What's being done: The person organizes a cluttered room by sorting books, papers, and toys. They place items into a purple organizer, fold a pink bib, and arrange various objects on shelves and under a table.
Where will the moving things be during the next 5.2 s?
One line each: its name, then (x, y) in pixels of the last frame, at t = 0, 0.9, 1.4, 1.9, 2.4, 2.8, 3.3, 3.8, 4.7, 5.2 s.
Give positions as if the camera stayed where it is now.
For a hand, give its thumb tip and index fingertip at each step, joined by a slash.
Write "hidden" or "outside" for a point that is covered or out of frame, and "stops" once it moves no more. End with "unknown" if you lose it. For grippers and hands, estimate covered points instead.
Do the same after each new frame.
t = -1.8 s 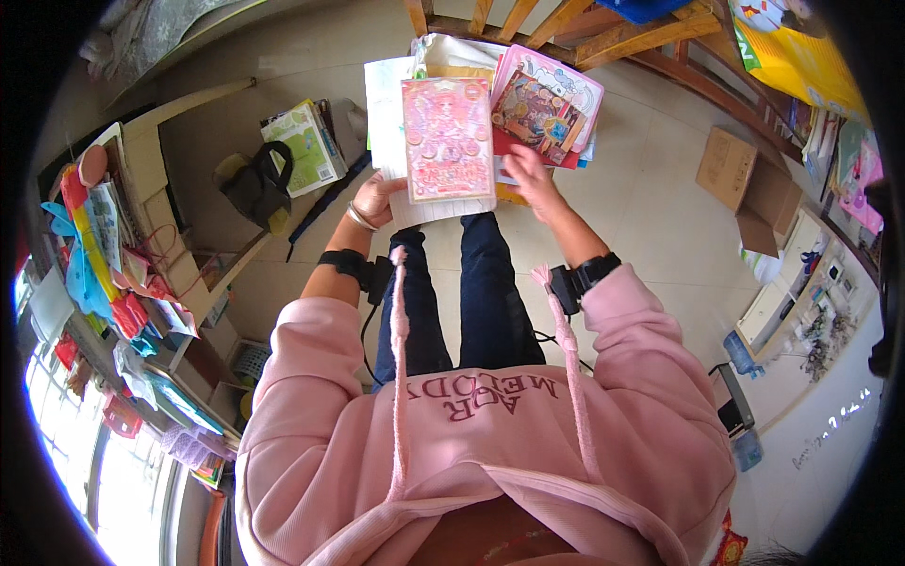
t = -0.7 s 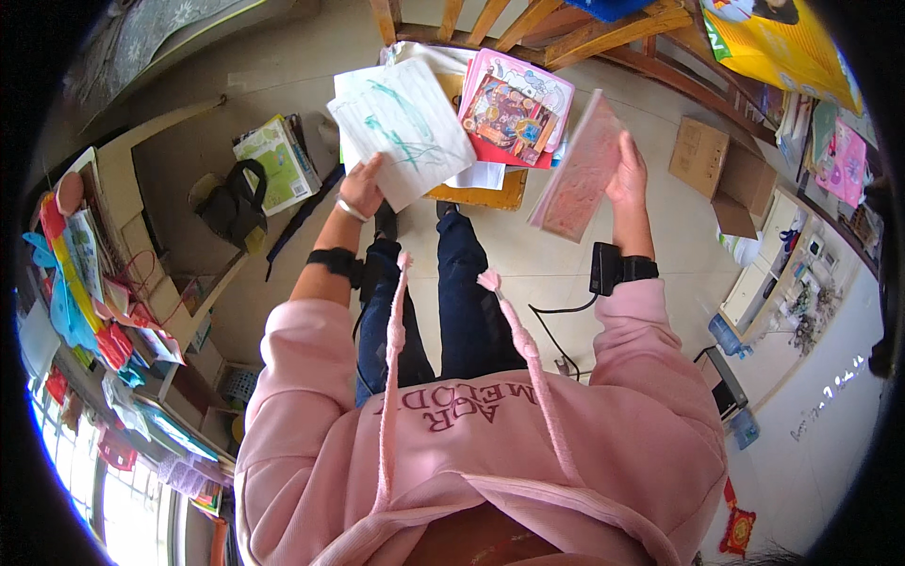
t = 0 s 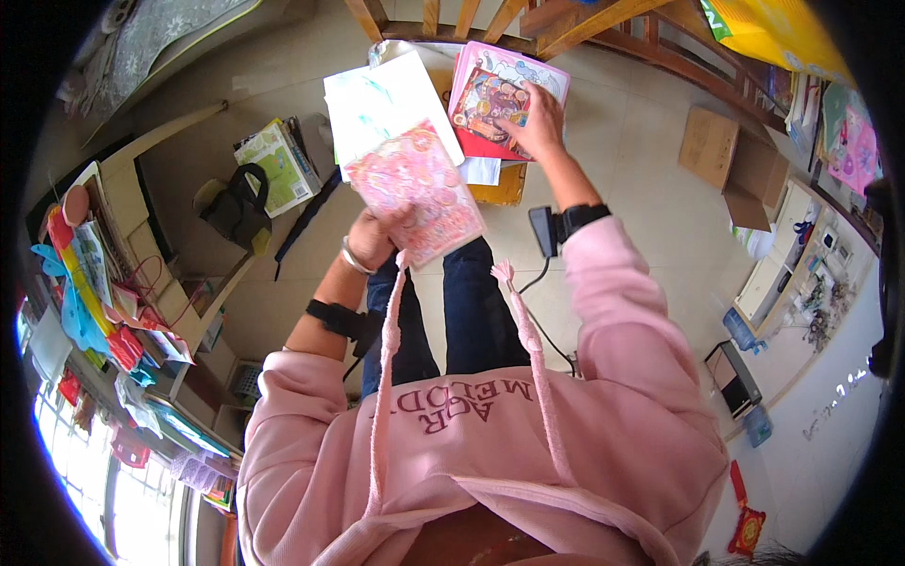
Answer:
lined paper with green scribbles: (389, 110) (389, 110) (389, 110) (389, 110) (389, 110) (389, 110) (389, 110) (389, 110) (362, 150) (381, 179)
pink princess booklet: (417, 192) (427, 210) (397, 222) (406, 222) (424, 240) hidden hidden hidden hidden hidden
brown cartoon booklet: (495, 108) (377, 164) (342, 173) (350, 176) (394, 175) (435, 116) (384, 181) (342, 186) hidden hidden
pink-bordered cartoon booklets: (520, 76) (520, 76) (522, 111) (500, 112) (471, 201) (448, 94) (371, 121) (312, 138) (291, 227) (283, 238)
drawing of a girl: hidden hidden hidden hidden (503, 97) (503, 97) (503, 97) (488, 120) (274, 237) (259, 243)
left hand: (404, 209)/(409, 200) (372, 180)/(376, 177) (333, 186)/(338, 188) (337, 195)/(338, 203) (386, 188)/(381, 168) (433, 132)/(425, 111) (372, 199)/(382, 200) (338, 200)/(340, 198) (283, 239)/(302, 234) (276, 241)/(312, 208)
right hand: (497, 116)/(515, 90) (522, 134)/(509, 142) (539, 137)/(545, 128) (534, 118)/(534, 114) (437, 178)/(445, 150) (461, 124)/(473, 100) (507, 127)/(524, 127) (526, 124)/(526, 102) (424, 133)/(437, 117) (446, 188)/(437, 188)

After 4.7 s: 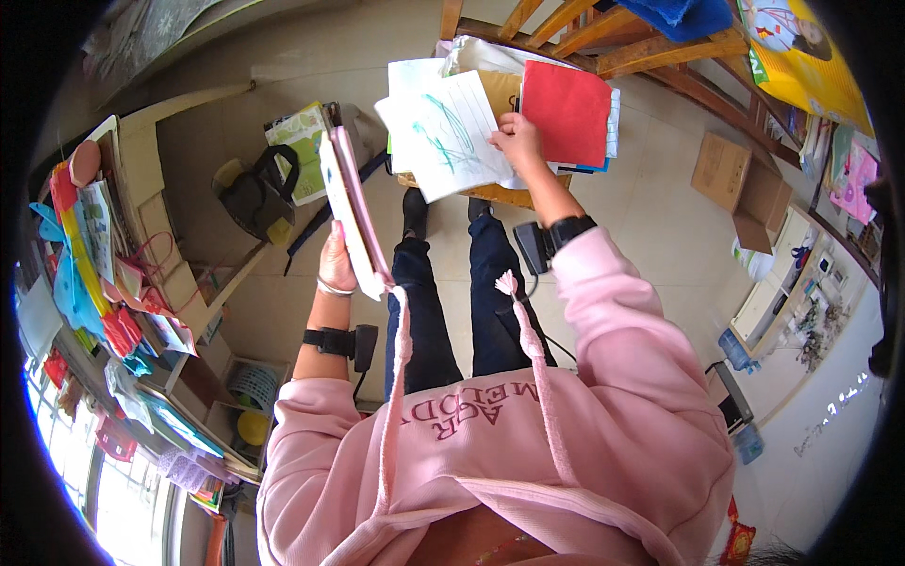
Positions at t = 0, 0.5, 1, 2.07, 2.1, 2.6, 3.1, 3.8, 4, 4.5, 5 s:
lined paper with green scribbles: (448, 136) (525, 153) (518, 138) (473, 135) (471, 138) (446, 137) (440, 137) (425, 134) (434, 138) (413, 137) (479, 188)
pink-bordered cartoon booklets: (362, 205) (366, 213) hidden hidden hidden hidden hidden hidden hidden (328, 111) (362, 81)
drawing of a girl: (344, 212) (344, 211) (453, 167) (409, 172) (406, 174) (395, 183) (384, 177) (377, 181) (379, 179) (361, 181) (416, 215)
red card with rabbit picture: (566, 113) (566, 113) (566, 113) (568, 114) (566, 114) (585, 128) (575, 125) (517, 106) (517, 107) (520, 142) (379, 155)
small red paper square: hidden hidden hidden hidden hidden (597, 102) (597, 102) (597, 102) (597, 102) (597, 102) (560, 105)
left hand: (333, 222)/(353, 219) (336, 220)/(374, 190) (433, 168)/(439, 162) (374, 180)/(374, 165) (370, 180)/(372, 166) (359, 187)/(366, 175) (351, 189)/(354, 173) (345, 192)/(349, 178) (344, 190)/(352, 178) (323, 182)/(329, 174) (374, 214)/(382, 196)
right hand: (489, 132)/(501, 118) (535, 185)/(531, 182) (527, 147)/(536, 142) (557, 128)/(600, 119) (560, 130)/(603, 125) (611, 157)/(614, 144) (609, 151)/(610, 141) (576, 154)/(580, 144) (538, 150)/(555, 154) (569, 187)/(561, 180) (560, 134)/(557, 98)

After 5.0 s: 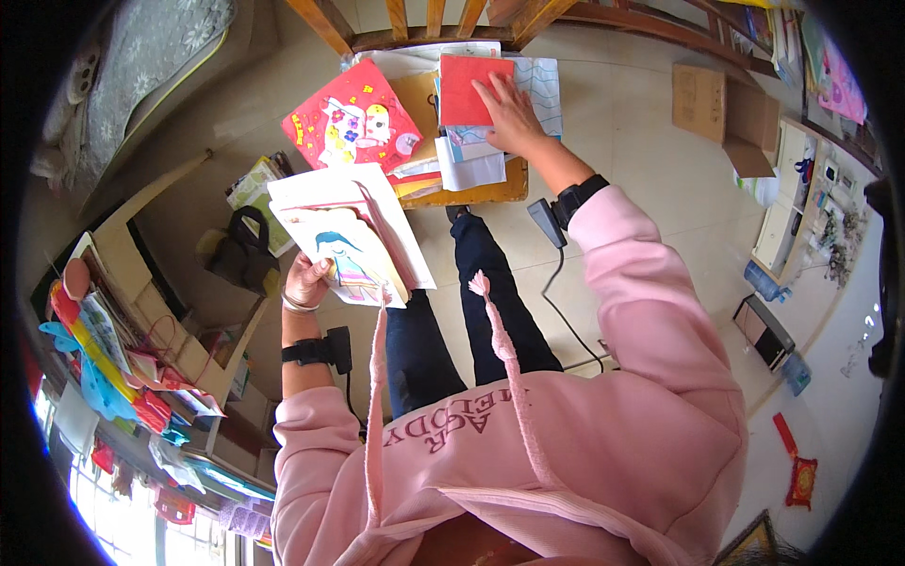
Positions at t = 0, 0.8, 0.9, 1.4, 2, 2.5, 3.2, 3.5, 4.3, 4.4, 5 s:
lined paper with green scribbles: (389, 219) (387, 95) (378, 94) (332, 157) (349, 303) (309, 259) (302, 302) (291, 283) (277, 434) (277, 456) outside
pink-bordered cartoon booklets: (280, 135) (319, 79) (313, 79) hidden hidden (288, 283) (290, 288) (290, 290) (285, 449) (287, 470) outside
drawing of a girl: (349, 259) (344, 141) (339, 143) (306, 200) (345, 319) (308, 305) hidden hidden hidden hidden outside
red card with rabbit picture: (352, 125) (352, 125) (352, 125) (352, 125) (352, 125) (352, 125) (359, 112) (360, 118) (221, 272) (256, 347) outside
small red paper square: (475, 91) (426, 123) (426, 123) (426, 123) (426, 123) (426, 123) (426, 123) (426, 123) hidden hidden hidden
drawing of blue waves: (534, 96) (534, 96) (490, 92) (557, 75) (181, 363) (233, 272) (263, 258) (243, 261) (214, 509) (235, 541) outside
left hand: (323, 261)/(331, 239) (317, 138)/(327, 130) (319, 139)/(328, 131) (291, 215)/(298, 193) (325, 331)/(320, 312) (299, 314)/(301, 307) (283, 308)/(293, 302) (292, 302)/(291, 294) (265, 443)/(260, 440) (275, 476)/(270, 474) outside
right hand: (496, 117)/(480, 81) (516, 128)/(545, 96) (533, 111)/(562, 96) (631, 121)/(631, 116) (362, 264)/(343, 264) (307, 174)/(310, 175) (363, 134)/(376, 135) (371, 125)/(374, 124) (218, 224)/(216, 232) (205, 280)/(208, 287) outside

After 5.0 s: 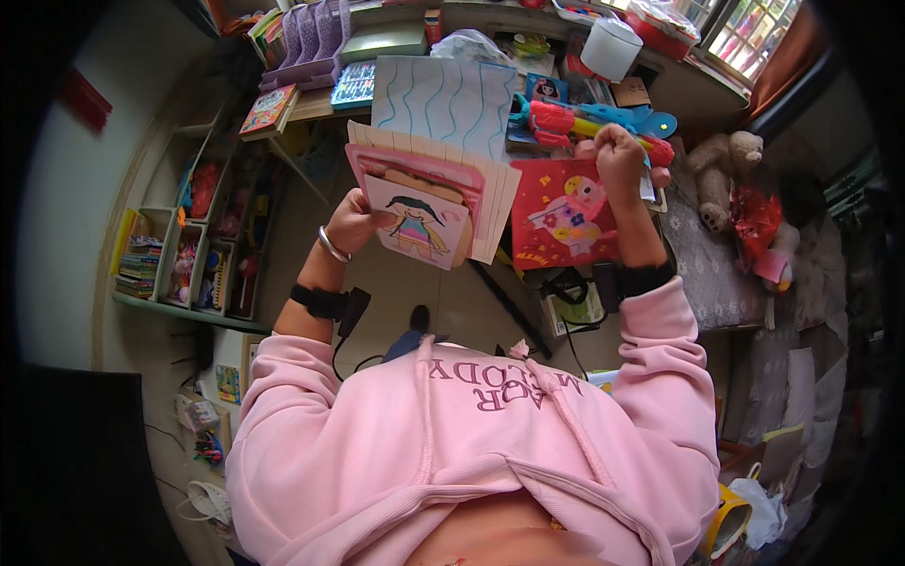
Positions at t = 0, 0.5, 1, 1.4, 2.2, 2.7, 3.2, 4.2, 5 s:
lined paper with green scribbles: (488, 191) (372, 132) (285, 106) hidden hidden hidden (325, 8) hidden hidden
pink-bordered cartoon booklets: (421, 166) (320, 137) (271, 120) (253, 77) hidden hidden hidden hidden hidden
drawing of a girl: (416, 224) (319, 171) (275, 127) (255, 101) (299, 28) (315, 30) (321, 26) (332, 21) (342, 36)
red card with rabbit picture: (566, 212) (374, 95) (262, 85) (290, 57) (325, 27) (325, 17) (298, 12) hidden hidden
drawing of blue waves: (443, 105) (310, 88) (265, 76) (294, 36) hidden hidden (304, 8) hidden hidden
left hand: (391, 219)/(401, 198) (294, 180)/(297, 164) (257, 139)/(259, 129) (245, 102)/(245, 98) (291, 42)/(288, 39) (310, 42)/(308, 38) (317, 26)/(318, 23) (325, 38)/(322, 41) (339, 41)/(333, 41)
right hand: (604, 136)/(597, 141) (359, 29)/(348, 37) (284, 40)/(281, 33) (306, 17)/(304, 20) (330, 19)/(332, 19) (330, 11)/(323, 7) (297, 29)/(320, 12) (327, 33)/(337, 23) (330, 65)/(340, 51)

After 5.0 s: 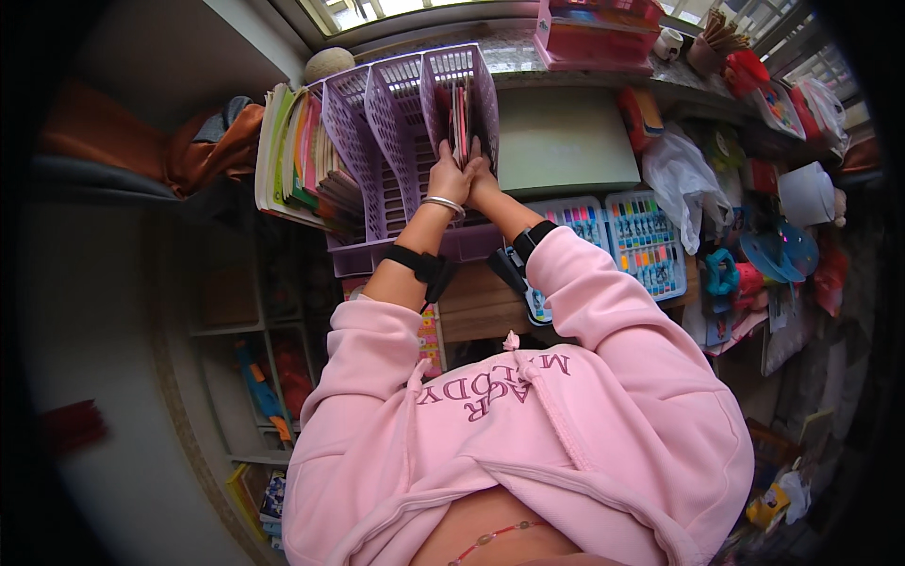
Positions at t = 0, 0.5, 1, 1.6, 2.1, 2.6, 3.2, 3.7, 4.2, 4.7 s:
drawing of a girl: (461, 125) (461, 120) (447, 125) (440, 133) (452, 127) (458, 136) (450, 140) stops
left hand: (480, 159)/(452, 144) (474, 156)/(456, 135) (472, 153)/(443, 131) (452, 183)/(441, 179) (455, 191)/(452, 186) (469, 199)/(449, 181) (337, 326)/(346, 325) (350, 332)/(360, 325) (353, 326)/(363, 328) (449, 358)/(457, 364)
right hand: (447, 185)/(453, 148) (451, 166)/(474, 133) (450, 166)/(462, 136) (452, 183)/(454, 136) (453, 163)/(462, 117) (458, 157)/(464, 110) (488, 155)/(491, 112) (528, 336)/(519, 312) (648, 463)/(652, 453) (655, 431)/(658, 423)

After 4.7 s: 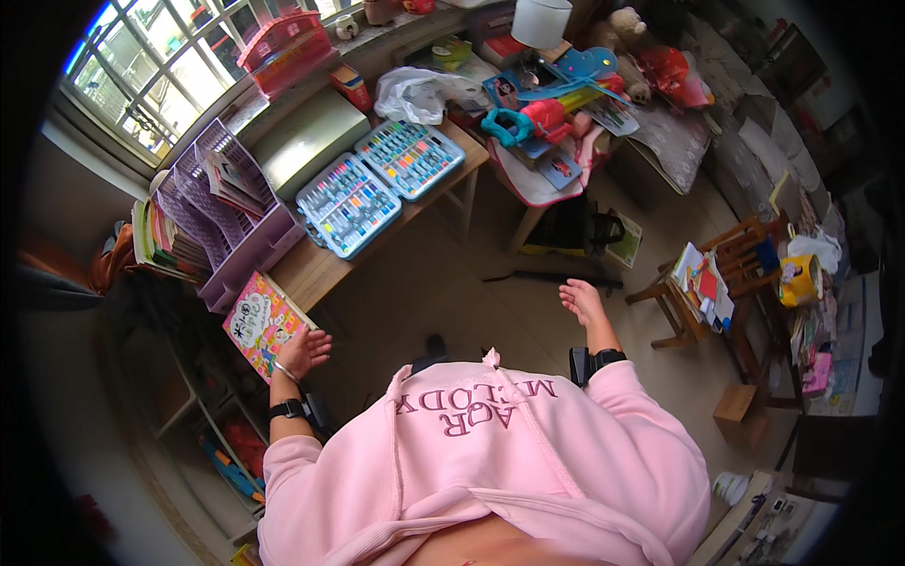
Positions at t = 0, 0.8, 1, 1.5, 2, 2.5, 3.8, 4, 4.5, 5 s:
white plastic bag: (421, 93) (412, 96) (406, 87) (391, 73) (397, 90) stops
left hand: (305, 325)/(323, 333) (385, 99)/(386, 123) (393, 84)/(396, 113) (374, 85)/(375, 60) (405, 92)/(398, 82) (477, 101)/(514, 120) (484, 136)/(477, 148) (485, 134)/(482, 141) (486, 136)/(483, 144) (508, 123)/(497, 124)
right hand: (566, 285)/(566, 279) (451, 92)/(465, 68) (429, 92)/(424, 87) (440, 87)/(435, 81) (470, 89)/(467, 86) (494, 129)/(493, 116) (655, 242)/(651, 243) (656, 232)/(651, 233) (599, 81)/(601, 89) (578, 75)/(579, 87)

